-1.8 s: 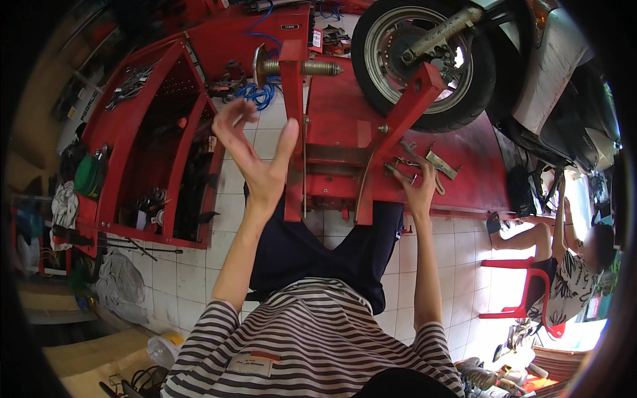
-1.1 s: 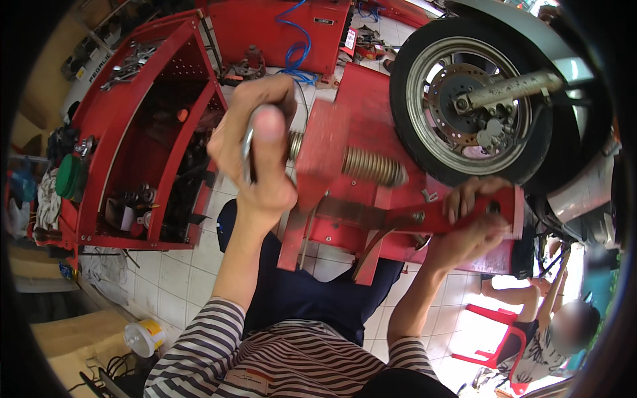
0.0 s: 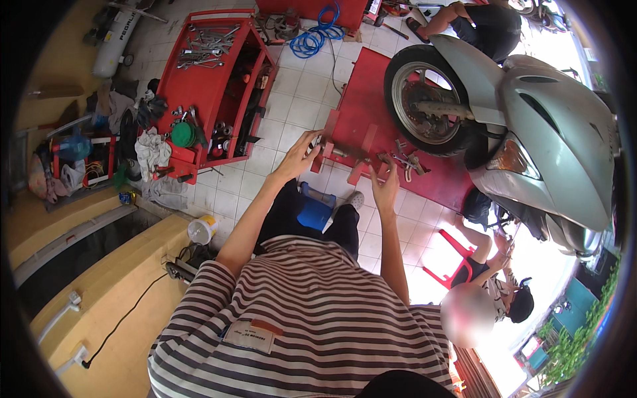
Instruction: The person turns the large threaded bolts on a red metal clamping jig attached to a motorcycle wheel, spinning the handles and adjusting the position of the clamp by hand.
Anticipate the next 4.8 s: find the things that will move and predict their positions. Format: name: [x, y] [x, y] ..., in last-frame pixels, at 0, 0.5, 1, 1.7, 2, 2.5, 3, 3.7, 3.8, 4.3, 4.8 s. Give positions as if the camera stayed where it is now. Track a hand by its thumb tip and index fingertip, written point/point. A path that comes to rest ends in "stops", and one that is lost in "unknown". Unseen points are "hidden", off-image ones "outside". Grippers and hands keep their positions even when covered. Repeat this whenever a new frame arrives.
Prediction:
left hand: [320, 148]/[324, 134] [319, 137]/[320, 133] [312, 145]/[312, 137] [317, 153]/[326, 137] [324, 146]/[327, 137] [313, 157]/[323, 138] [318, 136]/[315, 138] [317, 152]/[320, 132] [317, 151]/[319, 132] [300, 146]/[308, 135] [313, 151]/[322, 130]

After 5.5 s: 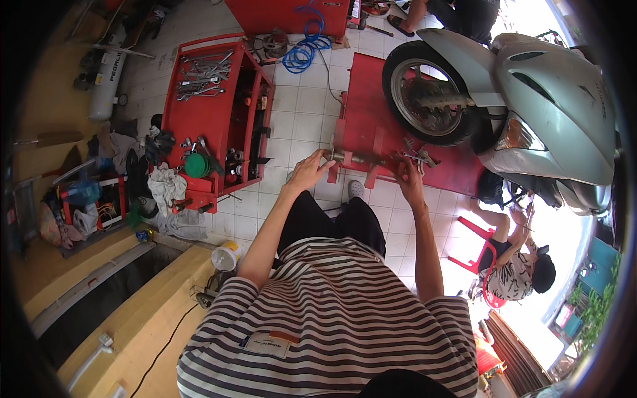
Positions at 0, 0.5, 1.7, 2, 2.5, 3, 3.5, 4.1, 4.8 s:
red metal clamping jig: [359, 159] [361, 155] [361, 155] [361, 155] [353, 171] [356, 175] [358, 167] stops
left hand: [333, 165]/[328, 148] [295, 184]/[287, 176] [335, 163]/[339, 154] [334, 164]/[337, 154] [330, 159]/[331, 142] [331, 146]/[337, 140] [317, 168]/[319, 153] [320, 159]/[319, 152] [315, 156]/[312, 151]
right hand: [391, 173]/[402, 158] [391, 176]/[399, 161] [391, 176]/[398, 161] [392, 179]/[402, 163] [414, 166]/[410, 148] [409, 162]/[405, 149] [410, 159]/[407, 145] [402, 164]/[404, 153] [396, 144]/[409, 140]

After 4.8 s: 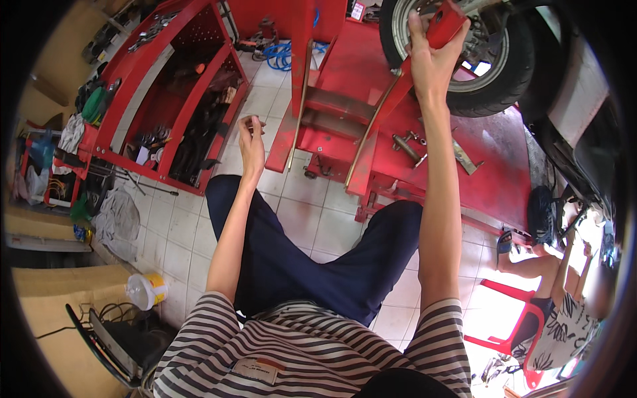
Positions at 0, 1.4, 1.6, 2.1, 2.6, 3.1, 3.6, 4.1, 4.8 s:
red metal clamping jig: [336, 111] [329, 118] [332, 119] [329, 147] [352, 144] [349, 132] [355, 129] stops
large threaded bolt with disc handle: hidden outside outside [264, 8] [316, 11] [314, 4] [320, 1] outside outside
left hand: [256, 118]/[257, 118] [221, 7]/outside outside [218, 9]/outside [261, 5]/outside outside outside outside outside
right hand: [412, 14]/[439, 13] [395, 37]/[425, 22] [395, 45]/[418, 25] [420, 61]/[444, 52] [442, 74]/[466, 70] [427, 67]/[451, 57] [432, 60]/[455, 50] stops

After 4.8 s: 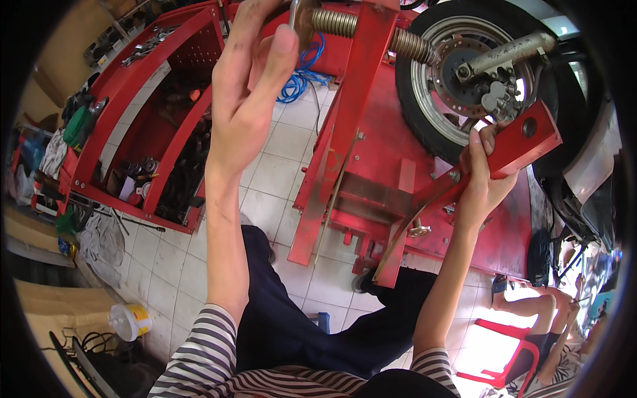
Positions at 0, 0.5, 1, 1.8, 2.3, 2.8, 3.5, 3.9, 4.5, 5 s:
large threaded bolt with disc handle: [364, 32] [366, 31] [366, 32] [417, 49] [425, 35] [422, 40] [417, 49] [358, 21] [348, 25] [345, 22]
left hand: [257, 19]/outside outside [248, 6]/outside [272, 13]/outside [298, 17]/[298, 11] [276, 9]/[291, 14] outside [245, 8]/outside [254, 15]/[293, 13] [220, 13]/outside

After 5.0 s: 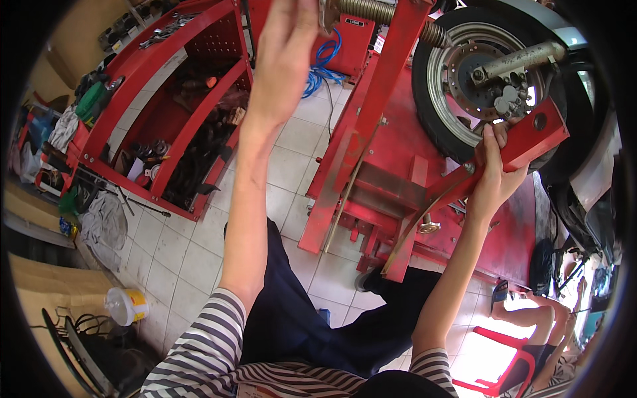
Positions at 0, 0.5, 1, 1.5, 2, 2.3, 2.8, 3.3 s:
large threaded bolt with disc handle: [383, 14] [433, 30] [442, 42] [441, 39] [440, 37] [440, 36] [408, 23] [378, 14]
left hand: outside outside outside outside [334, 11]/outside outside outside outside

